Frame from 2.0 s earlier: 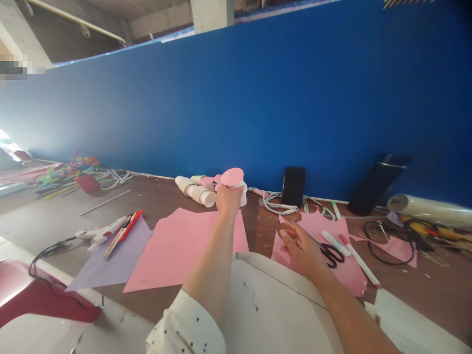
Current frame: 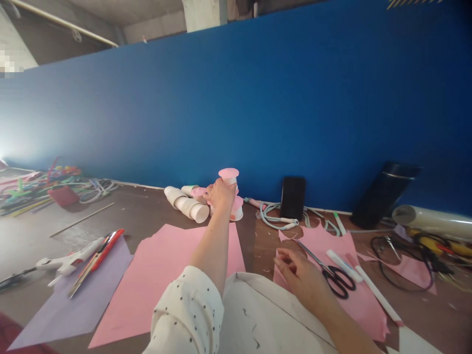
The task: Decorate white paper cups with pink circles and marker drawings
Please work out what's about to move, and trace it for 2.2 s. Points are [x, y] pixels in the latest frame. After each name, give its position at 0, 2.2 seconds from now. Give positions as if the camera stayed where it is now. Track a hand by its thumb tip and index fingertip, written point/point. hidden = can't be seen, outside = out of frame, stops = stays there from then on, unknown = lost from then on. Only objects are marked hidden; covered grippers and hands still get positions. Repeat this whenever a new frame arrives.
left hand: [234, 184]/[226, 182] [212, 213]/[206, 205]
right hand: [278, 260]/[277, 252] [290, 257]/[283, 249]

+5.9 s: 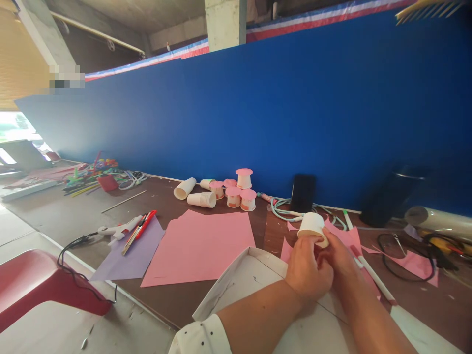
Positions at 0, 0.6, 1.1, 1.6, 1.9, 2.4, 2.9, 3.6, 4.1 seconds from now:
plain white paper cup: [312, 228] [302, 227] [302, 227] [300, 226] stops
left hand: [324, 262]/[324, 240] [321, 253]/[320, 247] [316, 244]/[317, 248] [303, 229]/[309, 241] [295, 225]/[303, 232] [290, 227]/[299, 225] stops
right hand: [322, 225]/[305, 235] [316, 228]/[297, 235] [316, 232]/[302, 237] [308, 234]/[303, 232] [306, 241]/[306, 228] [304, 242]/[308, 240] [305, 245]/[304, 242] stops

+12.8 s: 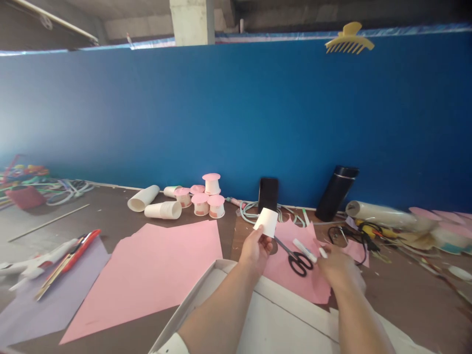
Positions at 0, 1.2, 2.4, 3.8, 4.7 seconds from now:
white marker with red end: [324, 254] [290, 236] [295, 248] [315, 234] [304, 240]
left hand: [263, 225]/[265, 228] [273, 229]/[272, 239] [244, 221]/[243, 224] [264, 222]/[264, 227] [272, 229]/[272, 232]
right hand: [320, 251]/[324, 246] [289, 233]/[284, 230] [291, 232]/[291, 224] [305, 226]/[298, 227] [291, 233]/[290, 227]

